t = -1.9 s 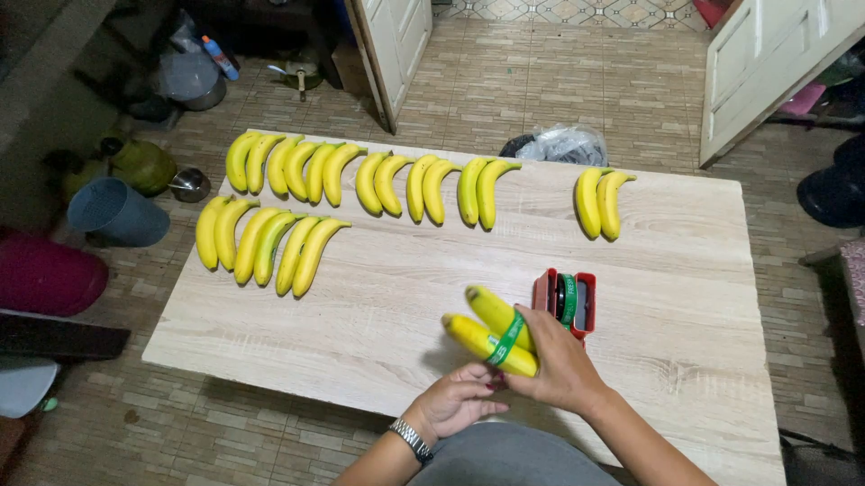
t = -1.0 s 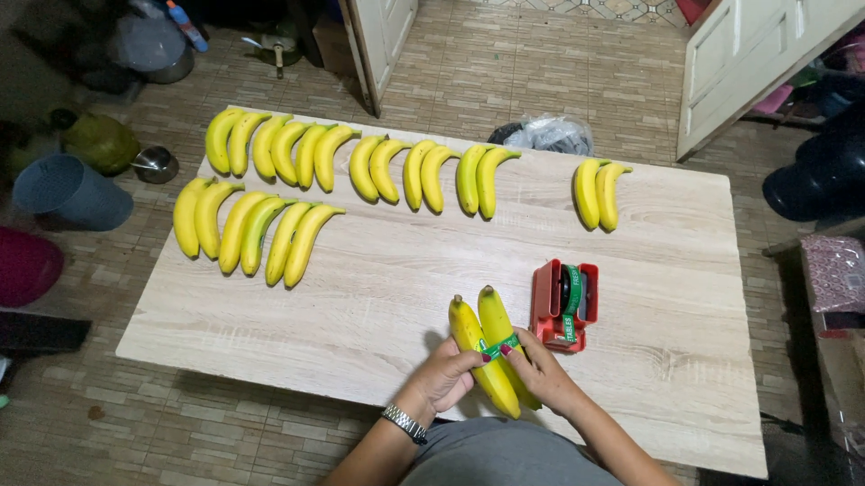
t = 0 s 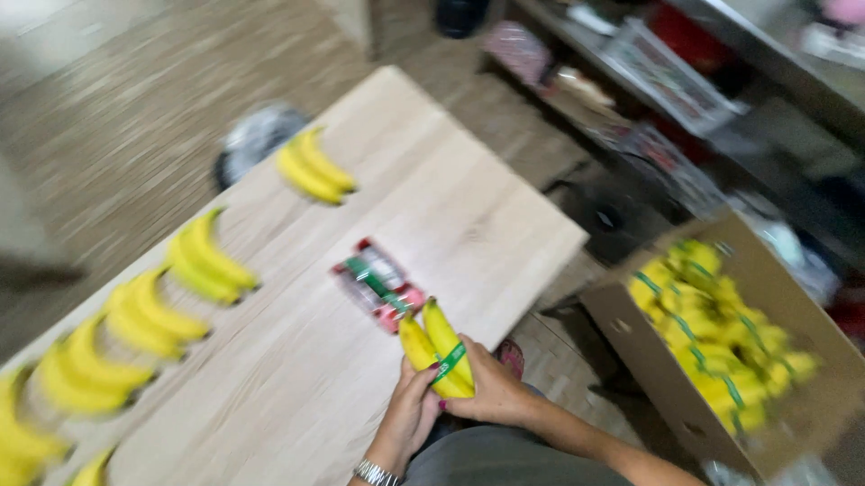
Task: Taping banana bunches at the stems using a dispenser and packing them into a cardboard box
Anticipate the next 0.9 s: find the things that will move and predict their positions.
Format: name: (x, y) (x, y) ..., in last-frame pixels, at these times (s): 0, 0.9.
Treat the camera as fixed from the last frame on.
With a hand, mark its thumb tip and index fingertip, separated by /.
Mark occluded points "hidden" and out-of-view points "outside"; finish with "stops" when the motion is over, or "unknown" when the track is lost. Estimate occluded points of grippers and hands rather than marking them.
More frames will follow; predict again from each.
pair of yellow bananas with green tape: (441, 354) (740, 356)
left hand: (439, 365)/(431, 336) (528, 350)/(529, 344)
right hand: (444, 403)/(449, 339) (730, 352)/(732, 357)

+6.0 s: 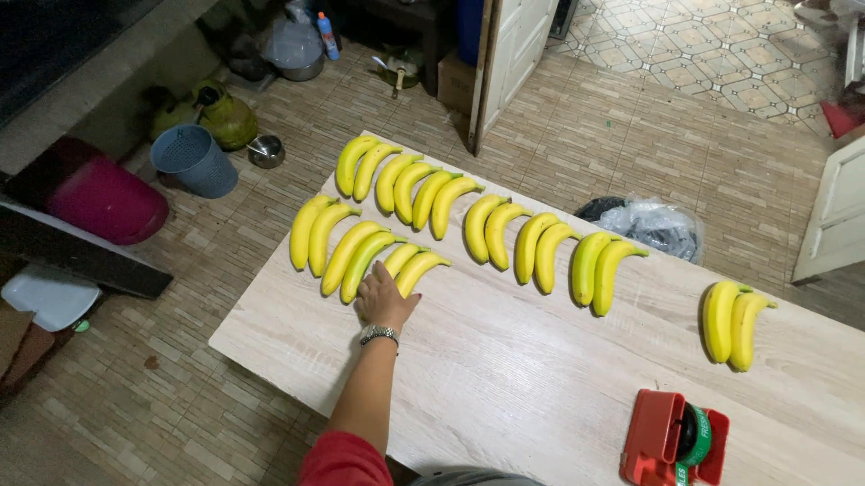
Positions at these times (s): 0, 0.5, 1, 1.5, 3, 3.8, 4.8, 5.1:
pair of yellow bananas with stickers: (408, 266) (417, 288) (507, 401) (537, 408) (535, 407) (529, 401) (518, 408) (515, 407)
left hand: (418, 296)/(377, 263) (429, 306)/(411, 298) (520, 420)/(515, 397) (544, 438)/(532, 406) (526, 396)/(527, 393) (531, 403)/(538, 401) (522, 378)/(523, 366) (519, 379)/(517, 374)

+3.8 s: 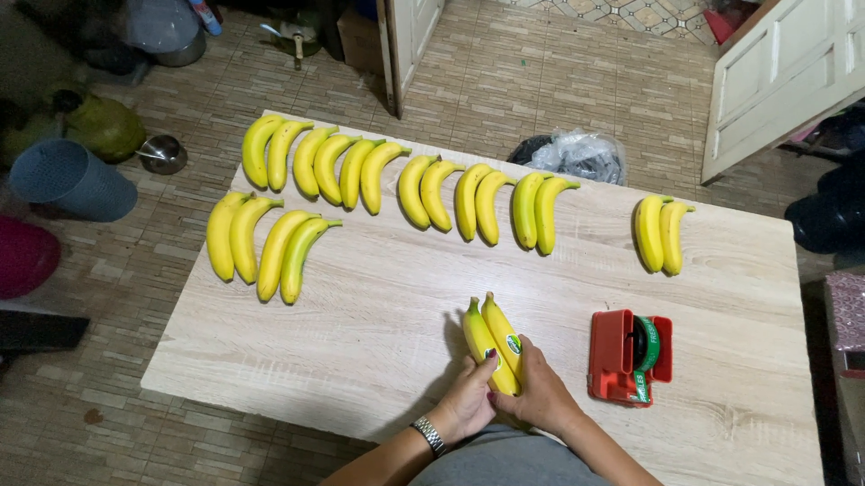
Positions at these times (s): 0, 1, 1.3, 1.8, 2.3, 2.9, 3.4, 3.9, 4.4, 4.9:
pair of yellow bananas with stickers: (496, 351) (486, 361) (484, 361) (491, 368) (487, 362) (494, 370) (510, 389) (597, 432) (635, 473) (623, 450)
left hand: (498, 354)/(504, 349) (484, 333)/(483, 321) (482, 334)/(480, 329) (483, 329)/(478, 317) (459, 318)/(455, 314) (478, 332)/(475, 326) (499, 352)/(495, 346) (571, 405)/(567, 370) (604, 369)/(603, 381) (601, 359)/(604, 362)
right hand: (489, 398)/(517, 336) (487, 407)/(501, 342) (486, 407)/(505, 343) (497, 415)/(511, 354) (551, 365)/(521, 353) (498, 413)/(519, 349) (511, 436)/(524, 367) (604, 477)/(616, 412) outside/(659, 454) (630, 485)/(640, 429)

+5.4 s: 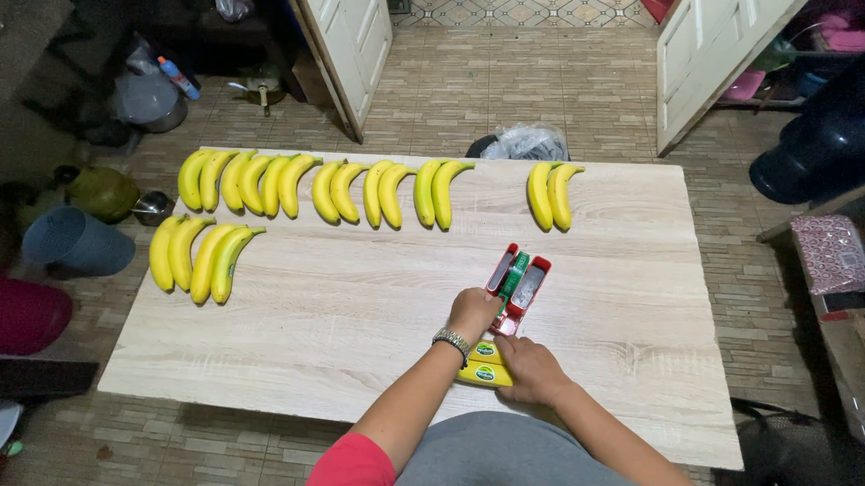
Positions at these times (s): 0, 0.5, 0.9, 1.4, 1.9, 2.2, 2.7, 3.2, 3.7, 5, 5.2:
pair of yellow bananas with stickers: (485, 364) (475, 358) (466, 355) (470, 351) (472, 347) (474, 346) (479, 345) (485, 343) (475, 346) (470, 357) (471, 356)
left hand: (499, 300)/(494, 313) (476, 384)/(466, 400) (458, 420)/(454, 434) (459, 419)/(454, 435) (458, 422)/(455, 436) (453, 422)/(451, 432) (466, 378)/(465, 377) (473, 337)/(487, 343) (458, 303)/(488, 321) (496, 330)/(485, 327) (496, 329)/(480, 326)
right hand: (501, 392)/(496, 343) (493, 389)/(496, 342) (482, 390)/(492, 342) (487, 389)/(499, 344) (488, 386)/(499, 332) (487, 390)/(494, 335) (491, 393)/(492, 335) (496, 385)/(493, 316) (486, 384)/(494, 327) (482, 386)/(493, 338) (483, 385)/(491, 341)

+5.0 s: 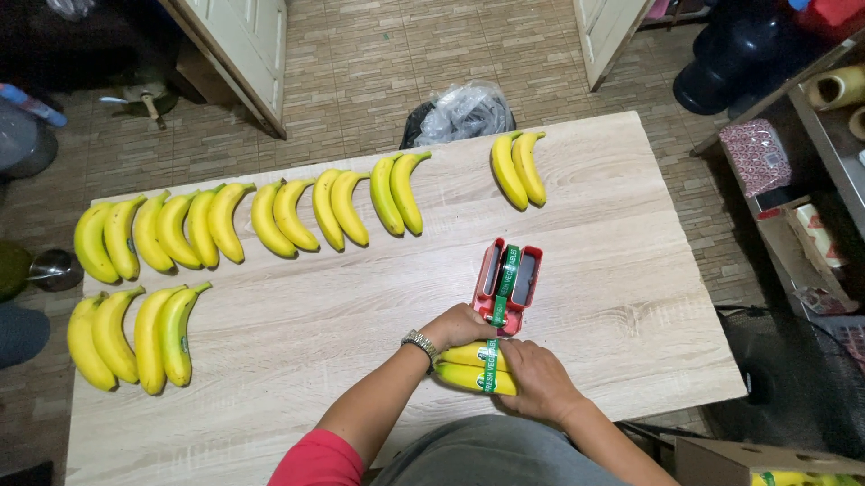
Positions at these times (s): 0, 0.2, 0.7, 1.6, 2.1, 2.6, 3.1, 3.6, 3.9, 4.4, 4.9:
pair of yellow bananas with stickers: (478, 369) (479, 368) (479, 370) (481, 378) (472, 385) (467, 393) (465, 403) (483, 365) (536, 362) (644, 412) outside
left hand: (500, 337)/(488, 337) (499, 336)/(483, 338) (497, 336)/(485, 342) (495, 352)/(491, 356) (489, 347)/(473, 362) (482, 362)/(478, 365) (482, 370)/(489, 369) (492, 383)/(495, 382) (495, 398)/(497, 398) (548, 397)/(554, 401) (615, 410)/(624, 340)
right hand: (498, 396)/(497, 344) (499, 394)/(496, 347) (501, 394)/(496, 344) (509, 400)/(500, 352) (506, 403)/(491, 353) (507, 407)/(485, 362) (499, 378)/(483, 368) (496, 391)/(509, 346) (531, 401)/(563, 355) (620, 444)/(672, 424) outside

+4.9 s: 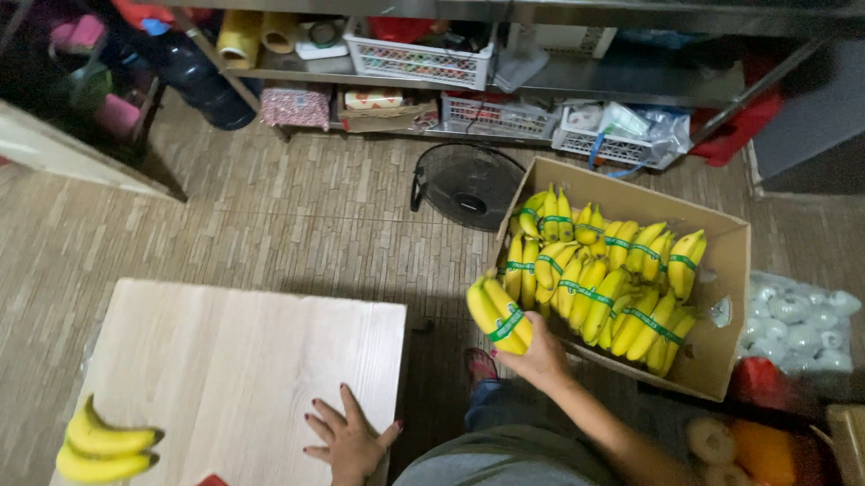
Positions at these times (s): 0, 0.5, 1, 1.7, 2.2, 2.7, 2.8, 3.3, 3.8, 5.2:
pair of yellow bananas with stickers: (500, 317) (539, 266) (518, 254) (514, 260) hidden hidden hidden hidden hidden hidden
small yellow banana: (108, 439) (108, 439) (108, 439) (108, 439) (108, 439) (108, 439) (108, 439) (108, 439) (108, 439) (126, 430)
left hand: (400, 422)/(338, 387) (401, 425)/(339, 383) (396, 443)/(333, 393) (400, 441)/(337, 393) (397, 416)/(338, 376) (382, 439)/(328, 402) (370, 450)/(323, 410) outside outside (133, 409)/(100, 435)
right hand: (496, 355)/(522, 316) (520, 279)/(548, 281) (501, 271)/(528, 268) (508, 285)/(521, 283) (524, 271)/(536, 277) (457, 295)/(454, 271) (422, 312)/(413, 289) (316, 371)/(308, 338) (306, 355)/(291, 331) (306, 356)/(296, 331)

